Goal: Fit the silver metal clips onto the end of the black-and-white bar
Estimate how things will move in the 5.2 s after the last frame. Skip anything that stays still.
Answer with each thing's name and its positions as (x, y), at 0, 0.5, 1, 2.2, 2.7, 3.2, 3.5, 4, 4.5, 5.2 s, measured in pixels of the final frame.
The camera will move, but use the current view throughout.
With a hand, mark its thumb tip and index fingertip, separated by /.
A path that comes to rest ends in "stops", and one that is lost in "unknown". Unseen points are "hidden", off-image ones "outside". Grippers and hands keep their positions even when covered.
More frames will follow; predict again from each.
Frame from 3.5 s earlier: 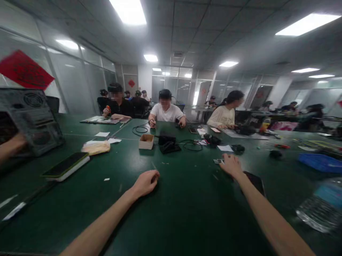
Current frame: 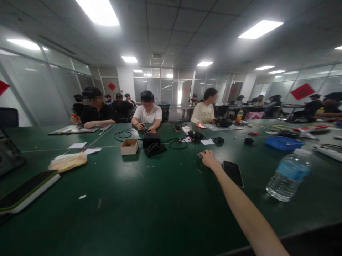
right hand: (205, 158)/(200, 154) (205, 158)/(200, 154) (205, 158)/(210, 151) (211, 154)/(211, 153) (213, 155)/(211, 154) (213, 155)/(212, 156) (214, 155)/(213, 154) (214, 156)/(213, 156) (215, 156)/(214, 157) (207, 153)/(208, 154)

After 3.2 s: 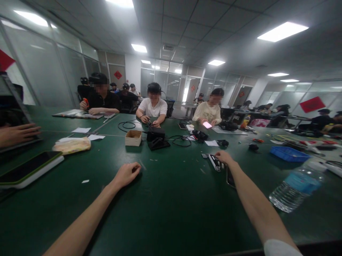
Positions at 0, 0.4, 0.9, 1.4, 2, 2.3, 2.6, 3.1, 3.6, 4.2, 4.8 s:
right hand: (216, 157)/(215, 157) (217, 157)/(216, 155) (217, 158)/(216, 158) (218, 157)/(217, 158) (210, 153)/(211, 154) unknown

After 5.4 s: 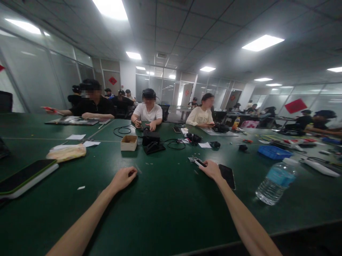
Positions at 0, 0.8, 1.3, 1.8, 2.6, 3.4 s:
black-and-white bar: (201, 164) (202, 163) (206, 166) (207, 167) (198, 163) (145, 195)
left hand: (136, 173)/(137, 174) (137, 173)/(137, 174) (137, 173)/(137, 175) (137, 173)/(137, 175) (137, 173)/(138, 175) (148, 180)/(150, 180)
right hand: (200, 166)/(203, 165) (203, 163)/(203, 165) (207, 162)/(205, 168) (208, 164)/(207, 170) (198, 164)/(200, 165) (153, 199)/(149, 186)

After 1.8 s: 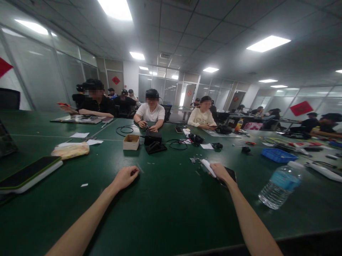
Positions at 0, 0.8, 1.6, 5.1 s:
black-and-white bar: (209, 169) (200, 164) (145, 196) (150, 199)
left hand: (139, 172)/(139, 174) (139, 173)/(139, 174) (150, 180)/(152, 180) unknown
right hand: (210, 165)/(209, 172) (200, 165)/(201, 166) (154, 199)/(150, 185) unknown

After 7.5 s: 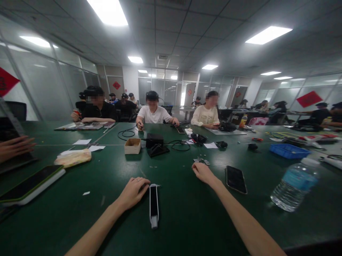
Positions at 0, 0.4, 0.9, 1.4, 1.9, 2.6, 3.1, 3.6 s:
left hand: (147, 185)/(151, 184) (149, 188)/(151, 187) (150, 188)/(150, 189) (151, 187)/(149, 190) (151, 188)/(151, 191) stops
right hand: (194, 169)/(193, 169) (167, 182)/(166, 184) (168, 182)/(166, 183) (165, 185)/(162, 185) (165, 186)/(162, 185) (164, 186)/(162, 187) (164, 191)/(163, 186) (165, 189)/(163, 187)

